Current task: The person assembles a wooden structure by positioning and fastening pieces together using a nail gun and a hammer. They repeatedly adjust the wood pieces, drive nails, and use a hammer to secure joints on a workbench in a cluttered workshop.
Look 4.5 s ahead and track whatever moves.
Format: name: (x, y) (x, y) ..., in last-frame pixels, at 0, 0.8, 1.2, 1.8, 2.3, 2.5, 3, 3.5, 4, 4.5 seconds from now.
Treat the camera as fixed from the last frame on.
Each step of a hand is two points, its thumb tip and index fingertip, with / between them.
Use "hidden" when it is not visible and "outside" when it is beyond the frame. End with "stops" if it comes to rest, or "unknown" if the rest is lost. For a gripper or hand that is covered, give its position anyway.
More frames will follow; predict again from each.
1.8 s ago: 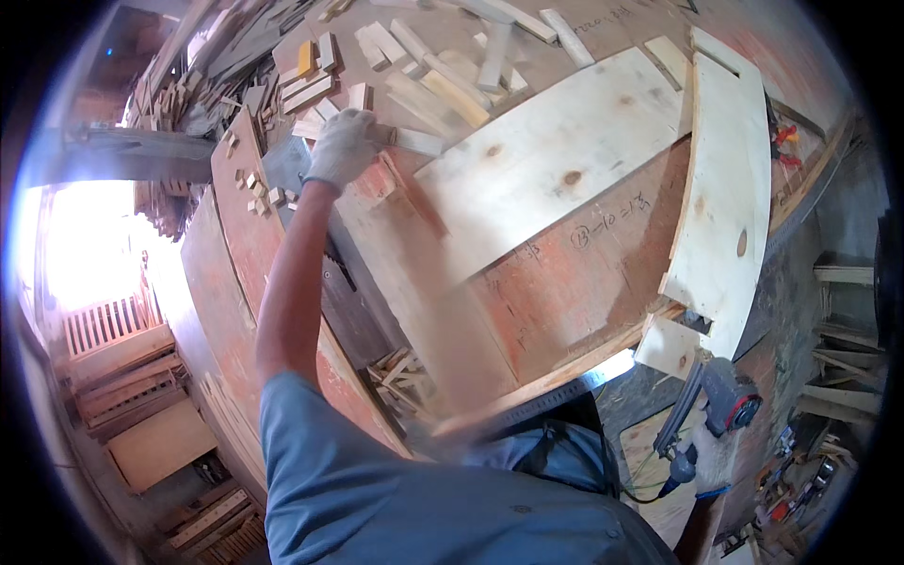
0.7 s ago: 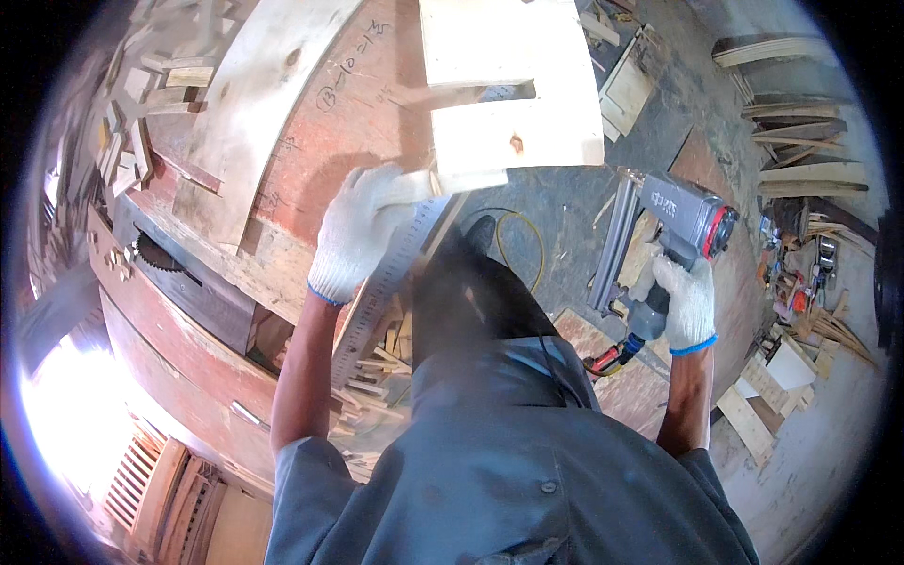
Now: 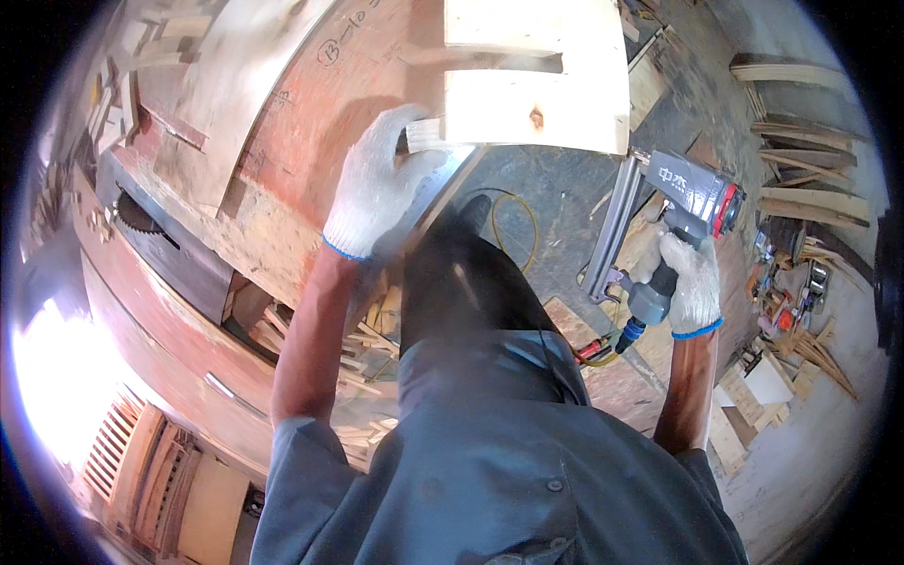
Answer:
gray and red pneumatic nail gun: (672, 219) (676, 214) (670, 212) (665, 205) (697, 217) (655, 186) (579, 144) (585, 150) (581, 148) (577, 152)
left hand: (439, 157)/(418, 116) (475, 148)/(453, 91) (477, 140)/(452, 98) (460, 139)/(438, 86) (463, 144)/(432, 86) (463, 142)/(437, 87) (464, 141)/(442, 85) (461, 148)/(453, 86) (485, 218)/(475, 210) (396, 181)/(402, 180)
right hand: (662, 233)/(652, 216) (668, 234)/(654, 213) (664, 228)/(651, 211) (653, 223)/(640, 204) (675, 268)/(677, 223) (632, 249)/(630, 192) (577, 216)/(577, 189) (579, 221)/(581, 197) (578, 220)/(577, 190) (575, 214)/(577, 189)

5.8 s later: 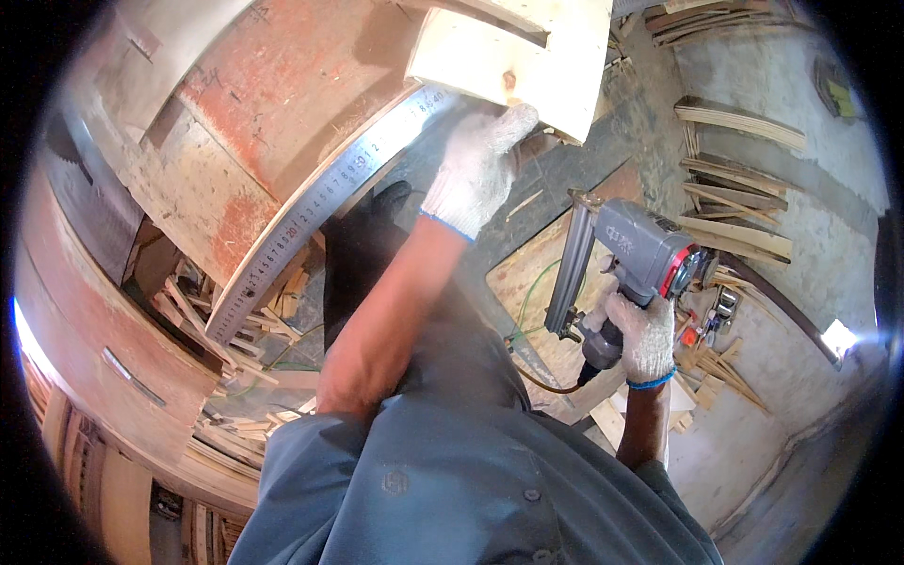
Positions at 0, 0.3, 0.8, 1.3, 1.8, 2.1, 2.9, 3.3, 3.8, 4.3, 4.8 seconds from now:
gray and red pneumatic nail gun: (629, 261) (628, 254) (625, 252) (618, 254) (610, 249) (610, 244) (609, 240) (608, 235) (628, 233) (594, 172) (572, 188)
pale slotted plywood panel: (523, 49) (511, 29) (520, 25) (542, 11) (518, 4) (477, 7) (486, 25) (477, 29) (499, 29) (499, 13) outside
short pale wood strip: (487, 102) (461, 67) (470, 61) (526, 63) (483, 42) (404, 25) (418, 54) (424, 70) hidden hidden hidden
left hand: (530, 107)/(535, 91) (517, 92)/(523, 72) (517, 75)/(530, 57) (499, 59)/(522, 43) (446, 28)/(483, 10) (414, 30)/(457, 8) (449, 54)/(466, 23) (452, 68)/(478, 45) (383, 103)/(366, 85) (383, 51)/(373, 78) (388, 65)/(366, 104)
right hand: (609, 294)/(611, 269) (612, 289)/(612, 264) (605, 287)/(606, 263) (600, 286)/(601, 269) (591, 281)/(593, 265) (592, 277)/(592, 263) (587, 277)/(591, 251) (588, 271)/(590, 249) (604, 271)/(604, 250) (566, 230)/(576, 221) (528, 232)/(538, 212)

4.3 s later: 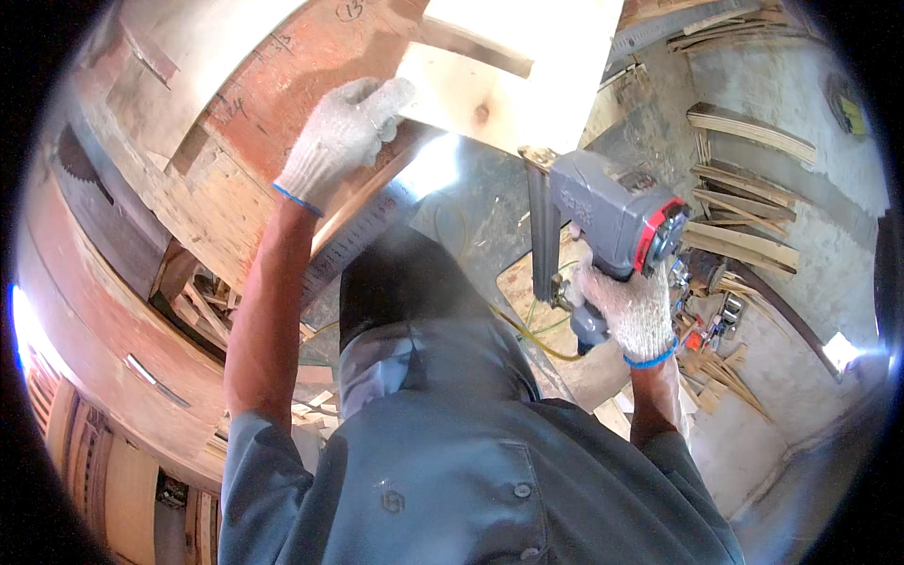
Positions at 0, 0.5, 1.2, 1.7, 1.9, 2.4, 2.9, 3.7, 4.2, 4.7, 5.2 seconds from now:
gray and red pneumatic nail gun: (605, 219) (582, 225) (559, 206) (552, 211) (553, 217) (545, 177) (564, 172) (705, 69) outside outside outside
pale slotted plywood panel: (523, 49) (524, 34) (523, 21) (524, 24) (524, 20) (529, 1) outside outside outside outside outside
left hand: (409, 89)/(398, 110) (415, 104)/(392, 138) (419, 107)/(400, 141) (423, 113)/(401, 142) (422, 115)/(400, 143) (419, 111)/(403, 143) (431, 86)/(428, 93) (82, 144)/(90, 139) (140, 133)/(138, 138) (139, 131)/(133, 140) (111, 176)/(126, 157)
right hand: (575, 271)/(585, 263) (541, 276)/(551, 257) (530, 279)/(541, 264) (524, 286)/(532, 261) (525, 293)/(536, 281) (529, 245)/(546, 224) (547, 229)/(552, 196) (686, 94)/(690, 92) (650, 6)/(662, 3) outside outside

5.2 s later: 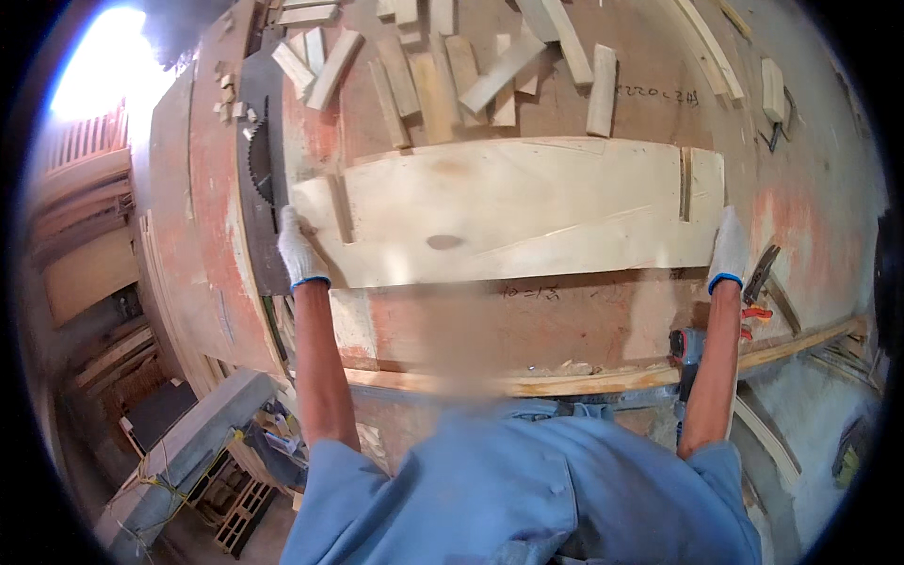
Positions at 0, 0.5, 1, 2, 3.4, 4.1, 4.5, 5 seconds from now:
pale slotted plywood panel: (511, 212) (563, 287) (539, 269) hidden hidden hidden hidden hidden
slotted plywood panel with one stained face: hidden (526, 216) (520, 194) (527, 209) (514, 205) (528, 214) (525, 225) (501, 219)
left hand: (285, 212)/(302, 207) (235, 254)/(258, 236) (306, 248)/(313, 257) (330, 286)/(307, 261) (342, 295)/(327, 262) (346, 266)/(311, 242) (346, 272)/(312, 248) (640, 214)/(641, 176)
right hand: (727, 209)/(718, 211) (761, 247)/(744, 233) (709, 242)/(709, 229) (705, 281)/(708, 264) (726, 272)/(731, 257) (676, 262)/(716, 258) (675, 263)/(718, 258) (674, 256)/(710, 257)

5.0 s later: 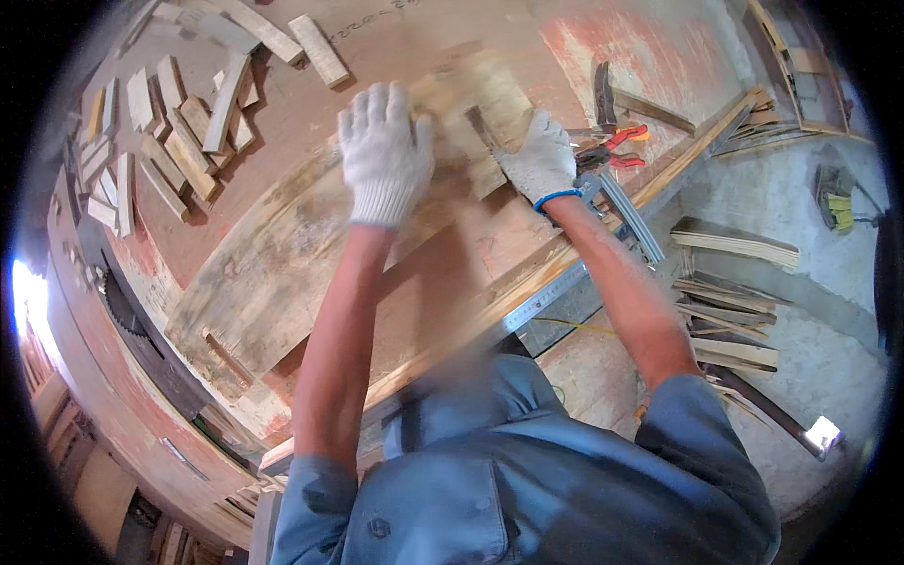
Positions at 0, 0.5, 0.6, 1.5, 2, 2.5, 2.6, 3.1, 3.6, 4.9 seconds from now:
gray and red pneumatic nail gun: (605, 209) (605, 209) (605, 209) (580, 212) (577, 220) (544, 218) (544, 207) (574, 198) (598, 277) (624, 179)
slotted plywood panel with one stained face: (332, 226) (358, 224) stops
left hand: (408, 127)/(384, 94) (410, 117)/(393, 93) (410, 118)/(393, 93) (408, 121)/(397, 99) (430, 115)/(405, 94) (432, 117)/(404, 97) (430, 116)/(403, 96) (431, 115)/(409, 98) (416, 109)/(403, 98) (413, 109)/(402, 99)
right hand: (494, 143)/(535, 119) (571, 203)/(592, 160) (588, 228)/(601, 189) (581, 256)/(593, 212) (597, 253)/(595, 245) (567, 249)/(571, 240) (573, 245)/(569, 240) (594, 231)/(591, 226) (591, 312)/(588, 313) (614, 221)/(614, 215)

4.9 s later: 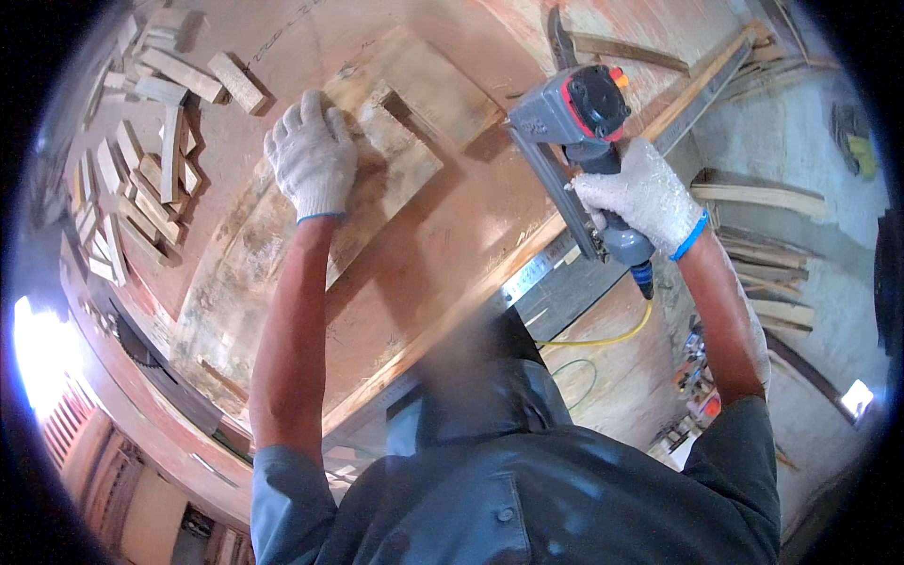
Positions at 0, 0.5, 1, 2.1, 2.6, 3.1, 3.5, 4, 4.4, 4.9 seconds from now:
gray and red pneumatic nail gun: (576, 134) (540, 85) (490, 34) (471, 36) (484, 30) (473, 30) (488, 35) (466, 20) (443, 46) (516, 109)
left hand: (334, 111)/(322, 103) (335, 114)/(321, 104) (337, 115)/(320, 101) (345, 127)/(320, 103) (348, 131)/(322, 104) (343, 126)/(320, 101) (340, 125)/(317, 101) (341, 125)/(319, 101) (340, 123)/(316, 100) (337, 117)/(317, 97)
right hand: (581, 189)/(584, 180) (551, 123)/(567, 129) (504, 68)/(525, 75) (481, 70)/(484, 51) (499, 61)/(493, 51) (484, 61)/(488, 55) (502, 67)/(500, 60) (471, 53)/(484, 54) (461, 80)/(471, 75) (528, 150)/(522, 128)

